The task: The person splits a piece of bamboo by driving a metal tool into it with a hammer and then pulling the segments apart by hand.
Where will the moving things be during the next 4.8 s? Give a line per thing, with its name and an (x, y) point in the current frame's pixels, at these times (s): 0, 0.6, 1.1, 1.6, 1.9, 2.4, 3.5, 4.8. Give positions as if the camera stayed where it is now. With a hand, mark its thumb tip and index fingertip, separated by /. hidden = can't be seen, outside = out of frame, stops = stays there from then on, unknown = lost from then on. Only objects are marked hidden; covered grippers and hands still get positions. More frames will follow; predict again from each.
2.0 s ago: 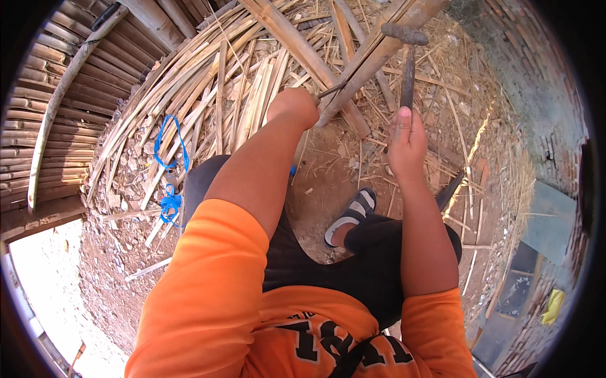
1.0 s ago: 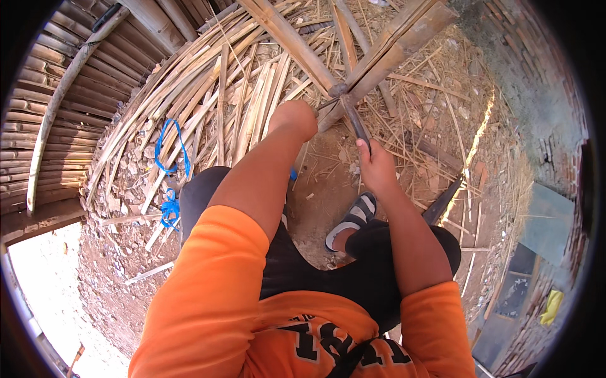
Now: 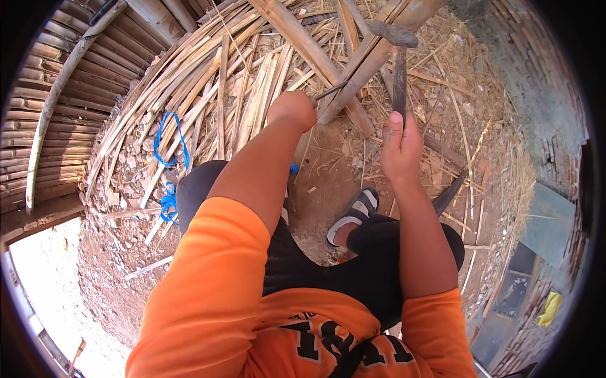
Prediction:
hammer with dark handle: (400, 74) (358, 108) (368, 89) (398, 74) (372, 84) (395, 72) (363, 92) (389, 78)
thick hollow bamboo section: (374, 53) (388, 45) (384, 48) (368, 55) (388, 45) (364, 56) (378, 46) (362, 60)
left hand: (312, 112)/(305, 111) (317, 114)/(308, 112) (316, 116)/(308, 113) (313, 116)/(302, 114) (315, 117)/(304, 117) (311, 115)/(302, 116) (314, 117)/(302, 118) (314, 123)/(300, 122)
right hand: (383, 118)/(383, 127) (364, 132)/(370, 143) (374, 122)/(376, 131) (379, 117)/(383, 125) (376, 120)/(377, 131) (380, 115)/(381, 126) (369, 123)/(375, 134) (372, 119)/(376, 127)

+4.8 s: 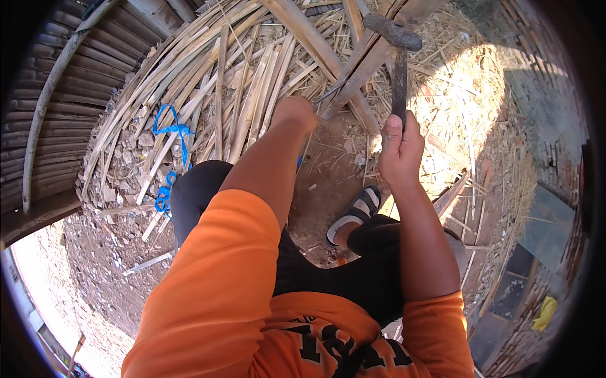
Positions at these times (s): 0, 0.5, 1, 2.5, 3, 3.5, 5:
hammer with dark handle: (400, 76) (374, 101) (360, 109) (367, 108) (480, 83) (395, 73) (390, 91)
thick hollow bamboo section: (369, 54) (384, 45) (392, 43) (388, 45) (352, 33) (358, 34) (345, 24)
left hand: (316, 119)/(302, 116) (319, 118)/(304, 117) (317, 118)/(306, 116) (314, 120)/(308, 118) (311, 115)/(291, 105) (309, 116)/(293, 106) (303, 120)/(287, 104)
right hand: (381, 119)/(384, 127) (372, 135)/(380, 139) (367, 136)/(376, 145) (370, 135)/(378, 142) (473, 116)/(459, 135) (403, 95)/(404, 110) (401, 111)/(405, 126)

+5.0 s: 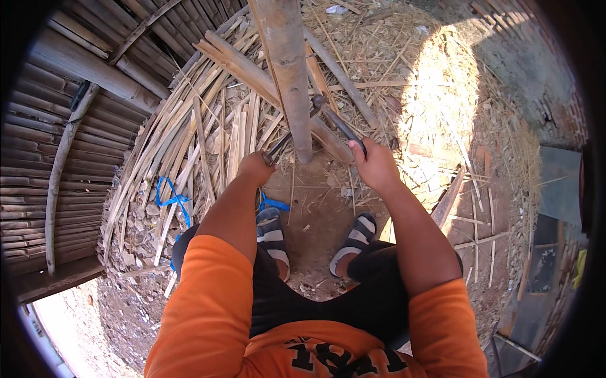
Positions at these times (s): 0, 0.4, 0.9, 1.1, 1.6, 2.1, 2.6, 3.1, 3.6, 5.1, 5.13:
hammer with dark handle: (339, 123) (363, 83) (349, 98) (354, 102) (369, 114) (378, 115) (360, 121) (353, 131) (355, 119) (342, 115) (341, 116)
curved metal splitting blade: (282, 143) (285, 144) (292, 161) (294, 158) (292, 149) (294, 150) (289, 148) (292, 145) (280, 148) stops
thick hollow bamboo section: (290, 68) (303, 70) (370, 132) (371, 115) (323, 80) (333, 82) (313, 78) (310, 72) (272, 76) (262, 77) (263, 76)
right hand: (353, 139)/(365, 150) (374, 111)/(378, 130) (363, 135)/(366, 144) (388, 129)/(382, 145) (377, 147)/(383, 164) (383, 146)/(385, 161) (368, 153)/(373, 167) (367, 153)/(375, 166) (363, 149)/(371, 163) (353, 145)/(365, 158) (352, 145)/(364, 157)

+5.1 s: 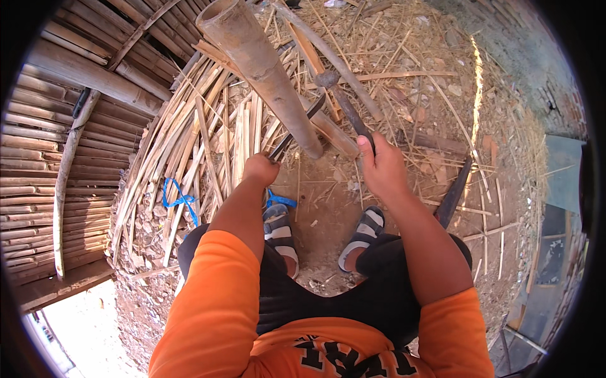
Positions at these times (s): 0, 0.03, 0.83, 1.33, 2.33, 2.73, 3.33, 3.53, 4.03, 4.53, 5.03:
hammer with dark handle: (347, 108) (345, 110) (345, 115) (340, 125) (355, 121) (354, 97) (348, 102) (354, 126) (373, 67) (343, 111) (348, 95)
thick hollow bamboo section: (265, 74) (266, 72) (264, 77) (271, 76) (277, 74) (261, 75) (273, 76) (279, 68) (259, 76) (272, 75) (272, 76)
right hand: (359, 139)/(371, 151) (358, 138)/(371, 150) (358, 141)/(371, 155) (354, 146)/(368, 159) (366, 147)/(376, 162) (369, 126)/(378, 143) (361, 129)/(368, 145) (366, 146)/(375, 160) (383, 102)/(380, 119) (357, 133)/(369, 148) (363, 125)/(373, 143)

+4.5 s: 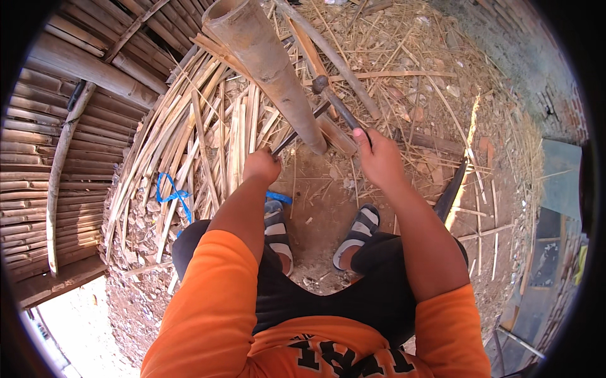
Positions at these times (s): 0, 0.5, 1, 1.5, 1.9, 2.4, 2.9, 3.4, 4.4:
hammer with dark handle: (341, 108) (347, 91) (365, 83) (355, 97) (363, 93) (355, 114) (358, 125) (364, 108) (384, 85)
curved metal splitting blade: (288, 141) (289, 140) (291, 138) (293, 139) (294, 139) (296, 137) (300, 137) stops
thick hollow bamboo section: (269, 70) (269, 71) (271, 70) (282, 70) (286, 68) (292, 69) (306, 66) (316, 65) (327, 69)
right hand: (355, 130)/(366, 146) (361, 122)/(371, 140) (376, 115)/(377, 135) (368, 131)/(371, 147) (372, 128)/(372, 145) (364, 136)/(370, 154) (370, 138)/(375, 156) (375, 132)/(378, 148) (390, 116)/(381, 137)

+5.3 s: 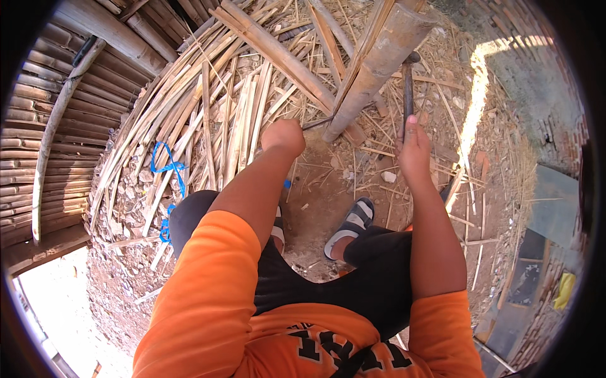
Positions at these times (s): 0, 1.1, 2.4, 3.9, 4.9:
hammer with dark handle: (408, 89) (382, 118) (379, 138) (398, 96) (364, 124)
thick hollow bamboo section: (376, 66) (361, 59) (349, 59) (343, 63) (341, 64)
right hand: (411, 117)/(398, 136) (389, 137)/(388, 155) (387, 151)/(390, 171) (396, 122)/(389, 138) (372, 142)/(373, 156)

